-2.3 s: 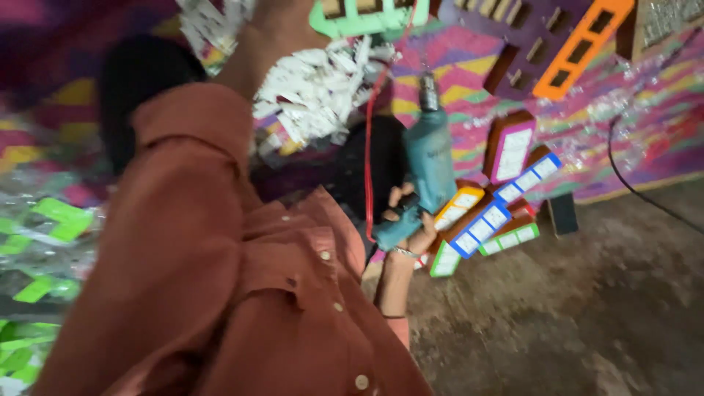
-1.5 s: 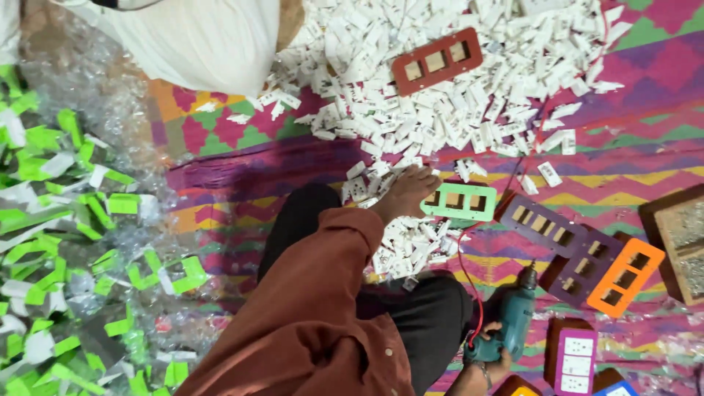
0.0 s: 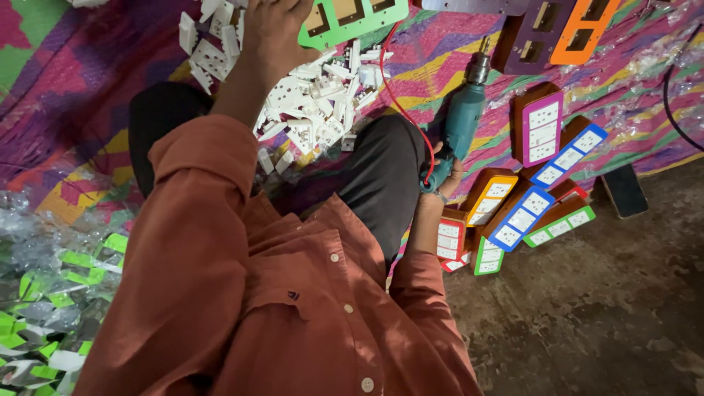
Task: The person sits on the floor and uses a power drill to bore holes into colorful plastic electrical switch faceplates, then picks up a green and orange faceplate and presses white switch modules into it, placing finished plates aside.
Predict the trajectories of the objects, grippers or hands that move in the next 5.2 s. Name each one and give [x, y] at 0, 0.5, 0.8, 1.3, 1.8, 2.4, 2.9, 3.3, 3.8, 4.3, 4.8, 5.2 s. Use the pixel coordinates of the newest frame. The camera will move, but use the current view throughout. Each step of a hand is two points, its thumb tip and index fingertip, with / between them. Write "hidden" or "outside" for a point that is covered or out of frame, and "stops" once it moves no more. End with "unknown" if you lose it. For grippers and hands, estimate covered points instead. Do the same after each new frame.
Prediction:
green faceplate on orange-brown switch box: [350, 13] [349, 15] [348, 17] [348, 19] [356, 4] outside [256, 175] [210, 210] [189, 268] [195, 280] [211, 250] [214, 242]
right hand: [463, 153]/[451, 134] [462, 153]/[449, 134] [462, 153]/[451, 135] [461, 154]/[449, 135] [464, 155]/[444, 139] [471, 147]/[470, 128] [303, 205]/[290, 115] [264, 269]/[274, 166] [313, 360]/[237, 256] [335, 356]/[265, 259] [355, 303]/[315, 226] [353, 301]/[313, 222]

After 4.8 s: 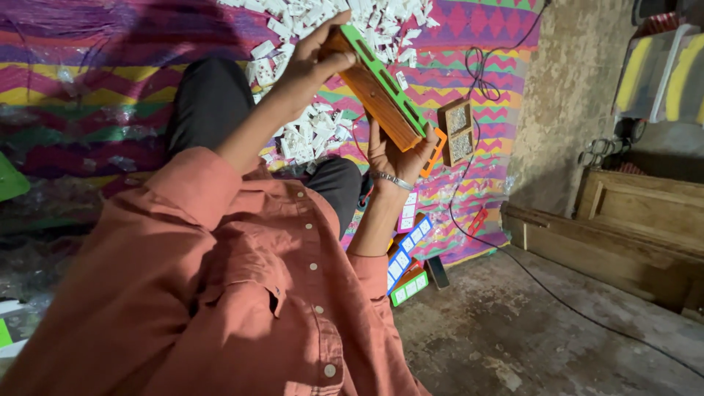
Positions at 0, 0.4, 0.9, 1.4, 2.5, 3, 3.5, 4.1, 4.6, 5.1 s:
green faceplate on orange-brown switch box: [377, 87] [377, 86] [377, 87] [374, 87] [367, 93] [365, 93] [363, 95] [359, 98] [365, 99] [359, 102]
left hand: [351, 61]/[352, 15] [354, 59]/[353, 20] [355, 61]/[353, 20] [349, 64]/[349, 23] [344, 65]/[343, 27] [342, 65]/[339, 26] [340, 68]/[338, 29] [336, 73]/[334, 32] [326, 91]/[338, 24] [323, 79]/[337, 32]
right hand: [431, 126]/[406, 107] [431, 125]/[403, 107] [430, 125]/[404, 108] [427, 126]/[402, 109] [413, 124]/[398, 112] [409, 123]/[393, 110] [406, 127]/[387, 112] [404, 137]/[391, 116] [388, 160]/[386, 124] [385, 167]/[386, 125]

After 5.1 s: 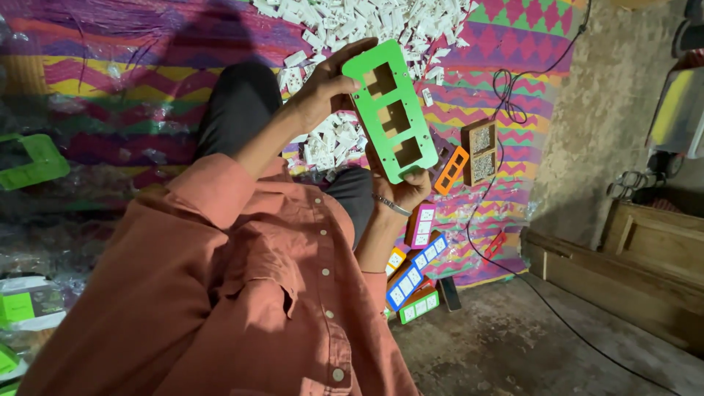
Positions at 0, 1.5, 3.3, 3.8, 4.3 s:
green faceplate on orange-brown switch box: [388, 111] [371, 154] [66, 13] [32, 54] outside
left hand: [356, 86]/[373, 43] [330, 116]/[328, 89] [40, 24]/[35, 13] unknown
right hand: [409, 176]/[412, 135] [399, 179]/[394, 167] [342, 169]/[344, 161] [336, 160]/[339, 156] [346, 170]/[347, 167]

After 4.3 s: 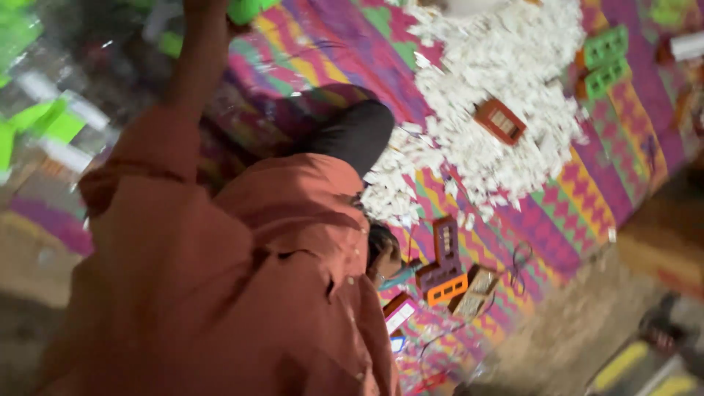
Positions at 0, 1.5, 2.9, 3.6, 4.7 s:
green faceplate on orange-brown switch box: [251, 8] [475, 154] [494, 135] [493, 120] [526, 133]
left hand: outside [436, 161]/[440, 162] [462, 156]/[461, 149] [463, 142]/[462, 135] [491, 159]/[504, 135]
right hand: [390, 232]/[390, 230] [402, 255]/[403, 252] stops

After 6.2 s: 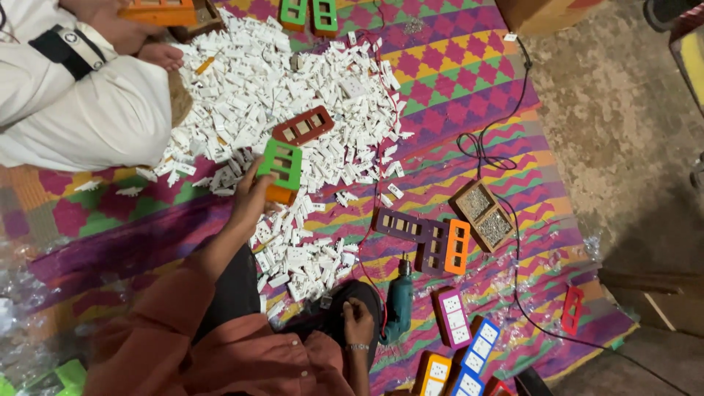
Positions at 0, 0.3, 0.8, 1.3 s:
green faceplate on orange-brown switch box: [279, 169] [286, 268] [302, 307] [279, 199]
left hand: [270, 180]/[262, 159] [278, 268]/[278, 252] [296, 314]/[297, 288] [277, 225]/[251, 197]

